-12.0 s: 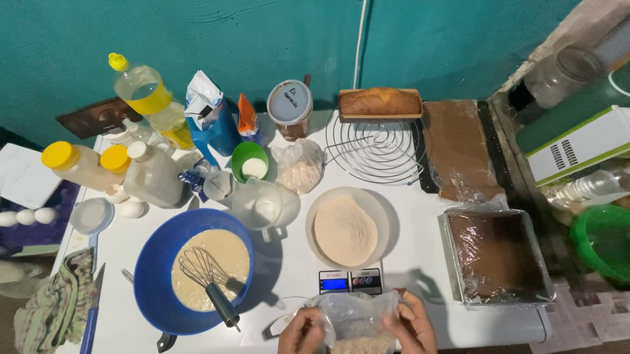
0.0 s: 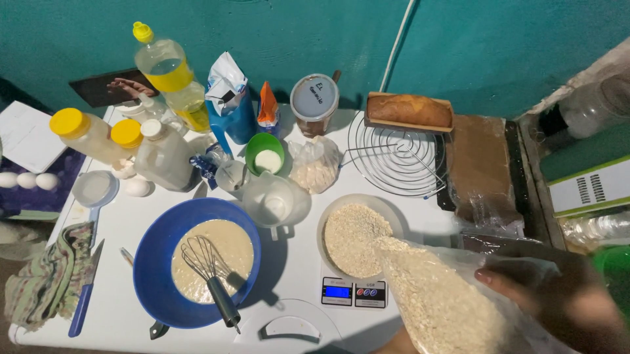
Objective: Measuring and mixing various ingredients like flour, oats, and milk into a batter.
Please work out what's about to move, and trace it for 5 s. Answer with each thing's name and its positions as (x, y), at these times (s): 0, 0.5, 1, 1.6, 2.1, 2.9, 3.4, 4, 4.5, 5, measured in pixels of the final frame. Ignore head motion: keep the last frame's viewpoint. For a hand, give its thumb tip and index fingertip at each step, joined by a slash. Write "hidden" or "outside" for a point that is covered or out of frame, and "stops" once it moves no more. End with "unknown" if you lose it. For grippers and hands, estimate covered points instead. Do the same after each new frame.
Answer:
clear plastic bag of oats: (453, 305) (453, 305) (435, 323) (364, 349) outside (352, 342) (358, 353) outside outside (354, 353)
right hand: (486, 281)/(496, 271) (487, 287)/(498, 268) (560, 325)/(562, 311) outside/(425, 337) (405, 335)/(396, 338) outside outside/(410, 344) outside outside outside

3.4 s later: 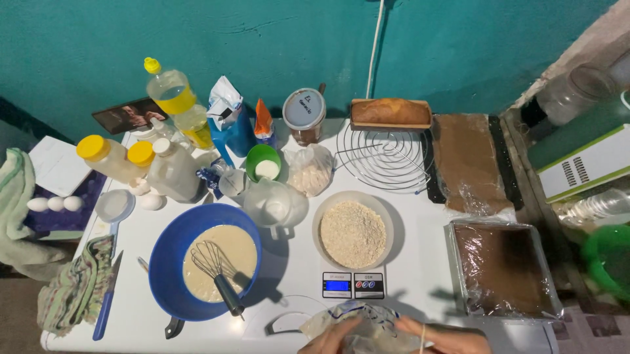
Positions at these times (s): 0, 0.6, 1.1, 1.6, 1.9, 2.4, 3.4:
clear plastic bag of oats: (362, 330) (369, 334) (352, 336) (359, 331) (363, 333) (356, 333) (391, 333)
tan rubber band: (423, 338) (402, 346) (397, 351) outside outside (371, 350) hidden
left hand: (352, 343)/(363, 331) (364, 338)/(365, 342) outside/(337, 342) outside/(362, 328) (367, 351)/(359, 322) (370, 350)/(351, 314) outside/(370, 353)
right hand: (423, 348)/(410, 319) outside/(397, 339) outside/(362, 343) (374, 353)/(364, 345) outside/(385, 336) outside/(364, 331) (433, 342)/(425, 326)

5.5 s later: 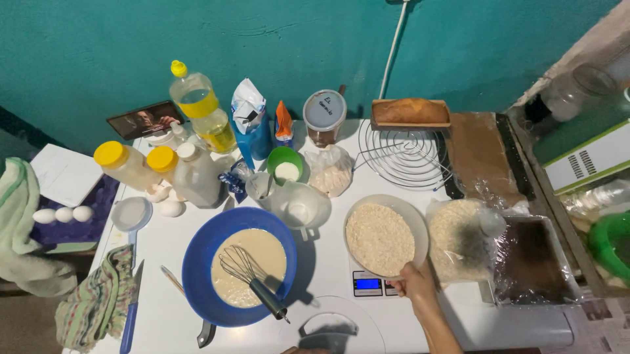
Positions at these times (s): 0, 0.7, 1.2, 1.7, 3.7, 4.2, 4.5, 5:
translucent white bowl of flour and oats: (386, 236) (351, 283) (335, 290) (334, 284) (327, 245) stops
digital kitchen scale: (376, 283) (376, 283) (376, 283) (385, 233) hidden hidden hidden (388, 235)
blue pitcher holding a milk bag: (252, 128) (252, 128) (252, 128) (252, 128) (252, 128) (253, 115) (262, 94) (404, 265)
right hand: (405, 267)/(401, 263) (380, 295)/(383, 285) (392, 273)/(406, 274) (365, 248)/(388, 205) (277, 135)/(277, 144) (253, 119)/(255, 134) (281, 92)/(274, 107) (451, 253)/(445, 239)

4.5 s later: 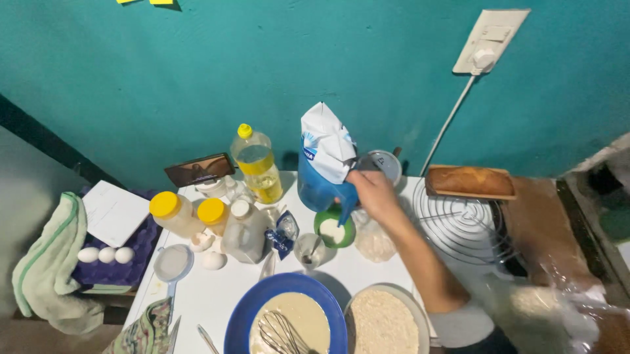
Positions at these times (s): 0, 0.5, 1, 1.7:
blue pitcher holding a milk bag: (326, 172) outside outside outside
right hand: (350, 175)/(340, 188) outside outside outside

